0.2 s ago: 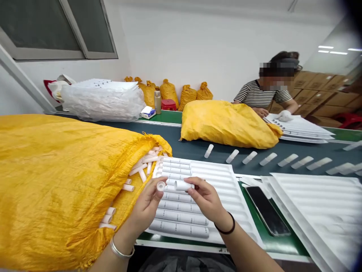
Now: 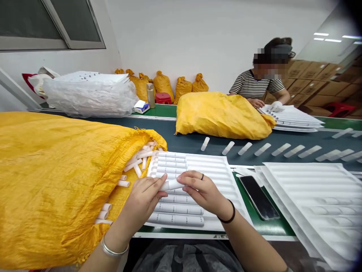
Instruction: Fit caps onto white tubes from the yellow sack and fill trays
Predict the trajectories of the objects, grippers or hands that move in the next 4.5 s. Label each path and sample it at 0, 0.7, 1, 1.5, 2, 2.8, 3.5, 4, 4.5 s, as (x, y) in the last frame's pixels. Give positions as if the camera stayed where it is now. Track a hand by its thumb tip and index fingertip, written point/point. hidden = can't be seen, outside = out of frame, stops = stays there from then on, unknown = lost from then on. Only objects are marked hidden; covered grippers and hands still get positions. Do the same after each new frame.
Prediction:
white printed tube: (176, 184) (171, 178) (176, 163) (191, 145) (211, 146) stops
white printed tube: hidden hidden hidden hidden (175, 165) (154, 170) (176, 144) (195, 144) (195, 144)
white printed tube: hidden hidden hidden hidden hidden hidden hidden (173, 150) (164, 148)
white plastic cap: hidden hidden hidden (124, 179) (147, 178) (155, 183) hidden hidden hidden
white plastic cap: hidden hidden hidden hidden hidden hidden (122, 177) (133, 170) (127, 173)
left hand: (165, 193)/(170, 176) (162, 185)/(163, 182) (142, 184)/(140, 172) (124, 180)/(125, 176) (146, 183)/(149, 170) (153, 188)/(157, 178) (124, 178)/(126, 172) (133, 174)/(134, 168) (122, 171)/(122, 166)
right hand: (184, 190)/(175, 182) (183, 185)/(178, 175) (176, 169)/(176, 165) (193, 150)/(197, 151) (195, 176)/(193, 171) (179, 180)/(174, 172) (185, 150)/(186, 147) (186, 154)/(186, 154) (181, 156)/(179, 153)

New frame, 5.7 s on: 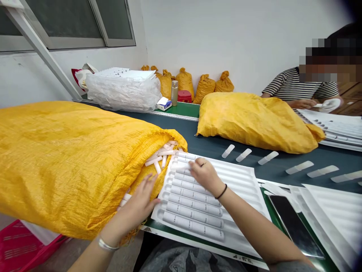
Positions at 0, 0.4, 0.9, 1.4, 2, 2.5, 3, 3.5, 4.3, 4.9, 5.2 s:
white printed tube: (191, 165) (215, 149) (246, 159) stops
white printed tube: hidden hidden (212, 166) hidden hidden (203, 188) (215, 151) (230, 156) stops
white printed tube: hidden hidden hidden hidden hidden hidden hidden (209, 171) (195, 187) (193, 186) (190, 187)
white plastic cap: hidden hidden (138, 177) (170, 181) (170, 187) (169, 192) hidden hidden hidden hidden hidden
white plastic cap: hidden hidden hidden hidden hidden hidden (142, 190) (156, 186) (173, 185) (178, 188) (170, 190)
left hand: (154, 196)/(155, 180) (115, 204)/(126, 194) (139, 184)/(141, 180) (171, 186)/(161, 168) (175, 190)/(175, 182) (175, 196)/(178, 186) (141, 189)/(140, 189) (157, 188)/(160, 179) (169, 190)/(173, 179) (172, 193)/(181, 182) (171, 195)/(175, 186)
right hand: (193, 167)/(192, 163) (211, 155)/(216, 154) (210, 167)/(209, 163) (198, 192)/(193, 184) (200, 186)/(192, 178) (187, 196)/(180, 187) (210, 155)/(213, 155) (207, 172)/(205, 169) (199, 184)/(193, 176) (194, 179)/(192, 189) (190, 194)/(185, 184)

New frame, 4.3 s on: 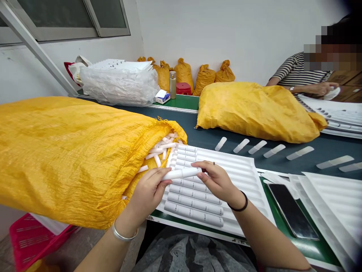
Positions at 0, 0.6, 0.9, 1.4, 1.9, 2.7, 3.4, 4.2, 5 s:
white printed tube: (191, 172) (190, 170) (187, 171) (208, 138) (245, 143) stops
white printed tube: hidden hidden hidden hidden (208, 160) (191, 174) (189, 188) (227, 142) (227, 142)
white plastic cap: (143, 168) (143, 168) (143, 168) (145, 168) (144, 167) (175, 177) (178, 189) hidden hidden
white plastic cap: hidden hidden hidden hidden hidden hidden hidden (156, 160) (176, 176)
left hand: (168, 180)/(172, 169) (171, 182)/(180, 172) (171, 185)/(174, 176) (149, 172)/(148, 165) (144, 169)/(143, 164) (172, 185)/(177, 172) (176, 195)/(177, 174) (154, 162)/(155, 156) (177, 181)/(179, 171)
right hand: (198, 174)/(192, 166) (193, 169)/(192, 178) (189, 183)/(184, 174) (204, 147)/(205, 144) (208, 159)/(208, 157) (197, 180)/(189, 171) (187, 191)/(185, 184) (207, 173)/(204, 171) (202, 180)/(196, 170)

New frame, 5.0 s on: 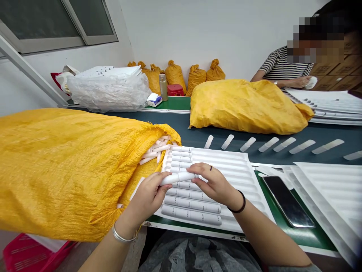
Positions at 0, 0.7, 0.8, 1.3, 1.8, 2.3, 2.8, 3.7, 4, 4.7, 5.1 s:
white printed tube: (186, 176) (196, 138) (195, 138) (227, 137) stops
white printed tube: hidden hidden hidden (188, 148) (185, 167) (185, 173) (179, 181) (202, 139) stops
white printed tube: hidden hidden hidden hidden hidden hidden hidden (185, 153) (180, 161) (189, 171) (187, 172)
white plastic cap: (137, 189) (142, 183) (140, 179) (149, 170) (159, 173) (162, 180) (162, 184) hidden hidden hidden hidden
white plastic cap: hidden hidden hidden hidden hidden hidden hidden (151, 165) (146, 164) (170, 179) (172, 178)
left hand: (170, 184)/(172, 174) (141, 183)/(140, 186) (141, 180)/(141, 179) (150, 172)/(148, 164) (158, 175)/(156, 170) (164, 185)/(167, 175) (169, 188)/(171, 178) (153, 166)/(155, 163) (144, 161)/(149, 159) (171, 183)/(174, 173) (170, 184)/(175, 171)
right hand: (194, 180)/(187, 171) (196, 143)/(199, 142) (195, 144)/(199, 144) (189, 151)/(187, 148) (186, 171)/(183, 163) (186, 177)/(181, 169) (178, 185)/(173, 176) (192, 155)/(190, 153) (186, 165)/(184, 159) (196, 177)/(188, 168) (192, 177)/(187, 170)

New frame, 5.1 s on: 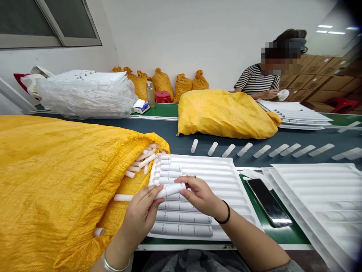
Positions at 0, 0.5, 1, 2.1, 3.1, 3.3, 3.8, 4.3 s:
white printed tube: (176, 188) (182, 146) (207, 152) stops
white printed tube: hidden hidden (179, 164) hidden (177, 149) (181, 150) stops
white plastic cap: (123, 198) (127, 198) (132, 181) (152, 189) hidden hidden hidden hidden
white plastic cap: hidden hidden hidden hidden (153, 163) (151, 168) (150, 175) (154, 185)
left hand: (159, 200)/(164, 186) (122, 194)/(127, 185) (123, 188)/(124, 181) (145, 199)/(148, 185) (152, 165)/(155, 160) (152, 172)/(153, 165) (152, 177)/(146, 169) (152, 190)/(155, 179)
right hand: (181, 190)/(176, 182) (180, 151)/(181, 149) (185, 162)/(184, 163) (179, 182)/(173, 175) (180, 157)/(184, 156) (180, 175)/(181, 171) (179, 176)/(176, 169) (181, 176)/(176, 170)

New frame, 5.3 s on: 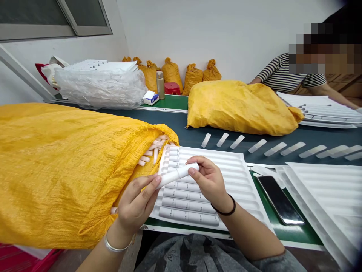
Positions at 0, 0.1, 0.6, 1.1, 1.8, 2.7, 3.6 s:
white printed tube: (187, 170) (188, 170) (188, 170) (181, 172) (197, 143) (203, 141) (203, 141)
white plastic cap: (167, 178) (168, 179) (162, 183) (160, 180) hidden hidden hidden
white plastic cap: hidden hidden hidden hidden (144, 160) (164, 172) (162, 176)
left hand: (154, 187)/(161, 177) (154, 189)/(160, 179) (153, 192)/(157, 178) (159, 186)/(160, 175) (145, 168)/(147, 162) (160, 177)/(164, 166) (158, 179)/(157, 167)
right hand: (190, 170)/(189, 163) (193, 167)/(189, 162) (201, 168)/(192, 156) (187, 173)/(182, 165) (193, 147)/(193, 144) (185, 174)/(182, 166) (183, 167)/(179, 163)

